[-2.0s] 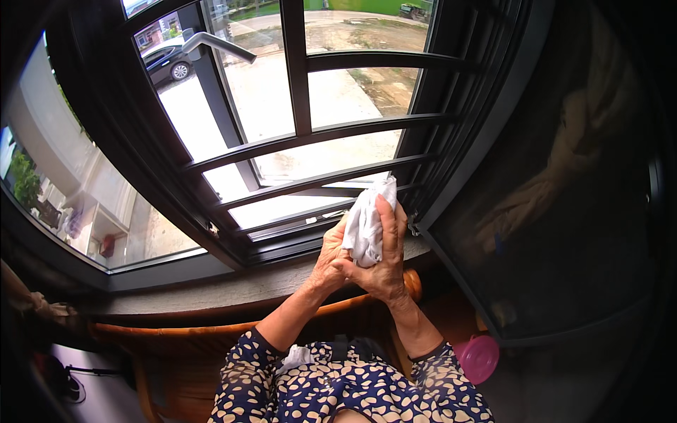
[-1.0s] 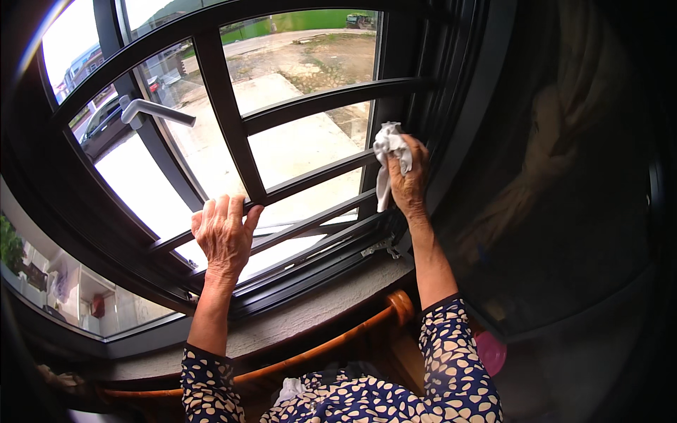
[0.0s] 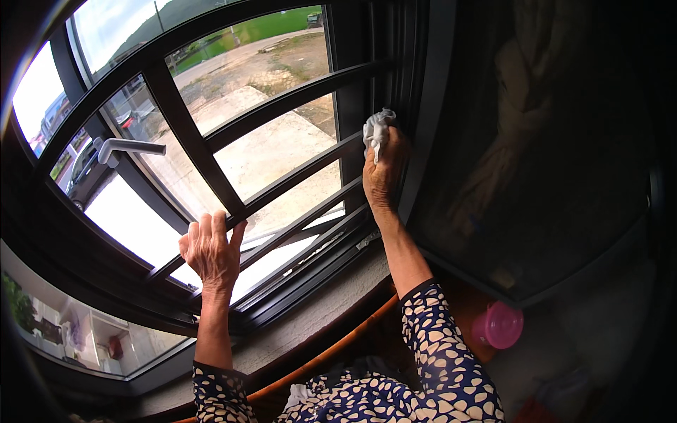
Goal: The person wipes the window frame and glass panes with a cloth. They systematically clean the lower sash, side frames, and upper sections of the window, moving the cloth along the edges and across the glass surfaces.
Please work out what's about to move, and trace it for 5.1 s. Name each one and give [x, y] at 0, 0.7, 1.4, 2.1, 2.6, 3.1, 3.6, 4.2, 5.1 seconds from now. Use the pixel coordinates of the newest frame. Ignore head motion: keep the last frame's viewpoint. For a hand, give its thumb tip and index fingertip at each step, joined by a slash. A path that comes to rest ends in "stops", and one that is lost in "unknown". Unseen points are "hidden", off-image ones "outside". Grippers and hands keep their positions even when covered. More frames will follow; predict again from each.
white cleaning cloth: [378, 131] [384, 89] [389, 114] [381, 54] [382, 111] [380, 97] [390, 98] [375, 56] [367, 71]
right hand: [369, 143]/[386, 124] [383, 108]/[397, 86] [391, 119]/[396, 106] [381, 69]/[382, 46] [390, 121]/[387, 107] [384, 108]/[381, 93] [396, 103]/[396, 81] [374, 56]/[372, 48] [367, 68]/[359, 59]

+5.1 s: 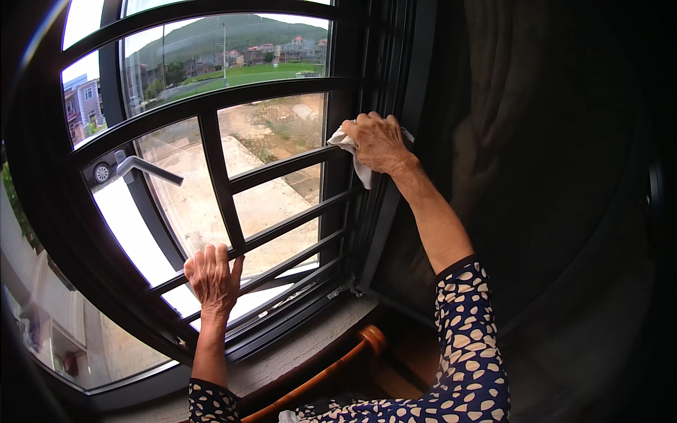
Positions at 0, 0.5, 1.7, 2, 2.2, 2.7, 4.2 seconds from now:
white cleaning cloth: [355, 145] [394, 87] [352, 189] [334, 182] [317, 194] [357, 187] [349, 228]
right hand: [356, 142]/[350, 134] [382, 91]/[385, 83] [355, 193]/[353, 182] [342, 190]/[338, 175] [320, 203]/[317, 189] [361, 196]/[365, 179] [353, 233]/[359, 219]

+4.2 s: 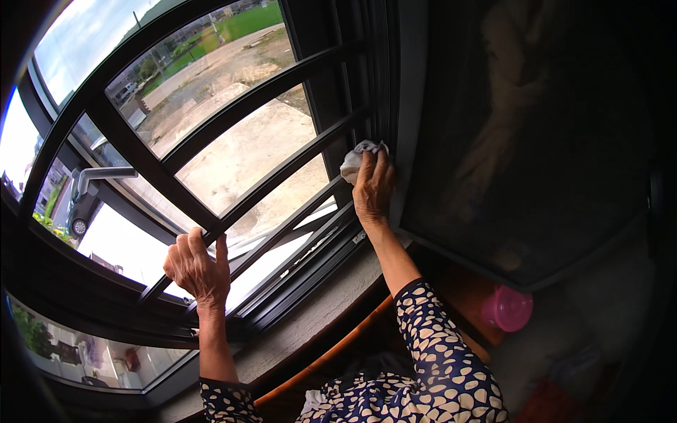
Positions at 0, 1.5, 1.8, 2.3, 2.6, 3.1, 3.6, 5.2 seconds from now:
white cleaning cloth: [361, 161] [324, 216] [352, 200] [348, 208] [328, 233] [359, 200] [293, 264] [251, 318]
left hand: [222, 234]/[200, 230] [255, 276]/[230, 260] [272, 282]/[260, 268] [280, 281]/[265, 287] [279, 281]/[265, 287] [279, 282]/[264, 287] [278, 280]/[264, 284] [247, 350]/[236, 340]
right hand: [366, 165]/[370, 148] [316, 231]/[323, 213] [348, 207]/[356, 193] [337, 212]/[361, 198] [315, 237]/[344, 223] [353, 194]/[374, 195] [280, 262]/[305, 253] [241, 318]/[258, 298]

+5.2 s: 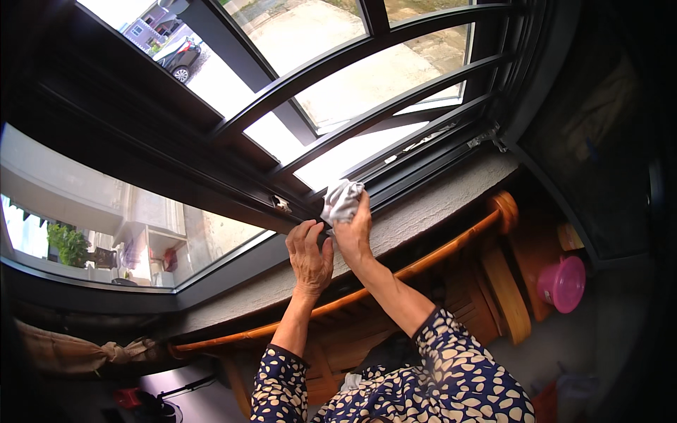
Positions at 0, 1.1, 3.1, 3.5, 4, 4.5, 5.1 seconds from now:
white cleaning cloth: [342, 201] [436, 149] [474, 138] [465, 141] [469, 138] [426, 167] [442, 123]
left hand: [328, 239]/[321, 223] [323, 212]/[323, 200] [377, 231]/[365, 195] [379, 234]/[366, 194] stops
right hand: [331, 199]/[355, 179] [439, 151]/[451, 141] [478, 146]/[482, 138] [470, 143]/[471, 140] [472, 144]/[475, 133] [432, 169]/[433, 158] [444, 136]/[447, 135]

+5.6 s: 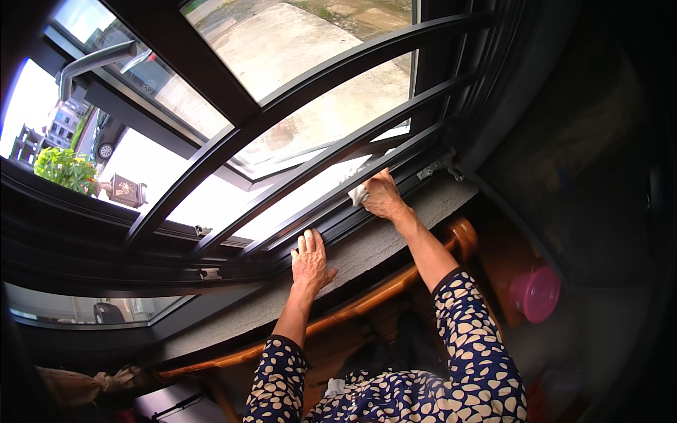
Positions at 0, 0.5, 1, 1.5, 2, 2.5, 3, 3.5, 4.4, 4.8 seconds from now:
white cleaning cloth: [361, 189] [357, 193] [337, 208] [310, 228] [384, 199] [395, 193] [392, 199] [398, 193] [386, 171] [367, 166]
right hand: [362, 191]/[361, 179] [347, 197]/[352, 187] [333, 210]/[341, 196] [315, 233]/[322, 223] [384, 198]/[390, 184] [405, 196]/[401, 185] [407, 199]/[400, 191] [409, 197]/[406, 184] [392, 163]/[393, 158] [369, 171]/[365, 156]

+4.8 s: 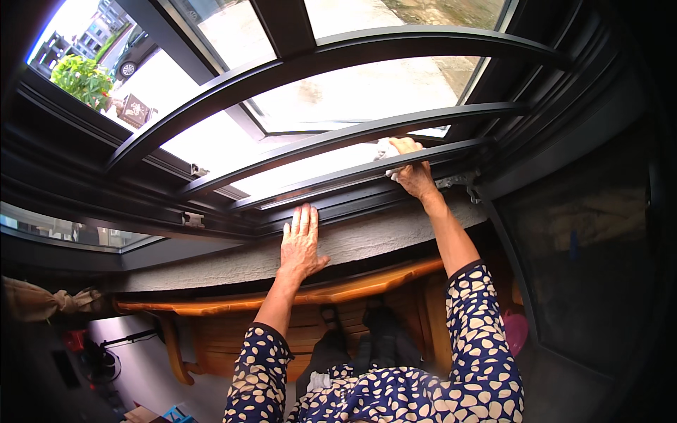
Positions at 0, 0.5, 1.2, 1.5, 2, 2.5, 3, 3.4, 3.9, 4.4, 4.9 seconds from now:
white cleaning cloth: [389, 154] [401, 184] [392, 187] [414, 186] [329, 212] [397, 191] [316, 210] [271, 224] [266, 223] [261, 226] [242, 226]
right hand: [389, 160]/[390, 143] [405, 184]/[402, 171] [397, 185]/[387, 170] [414, 189]/[427, 171] [325, 221]/[326, 207] [396, 185]/[409, 175] [316, 223]/[325, 196] [273, 230]/[271, 211] [270, 225]/[265, 206] [263, 227]/[261, 206] [247, 234]/[244, 205]

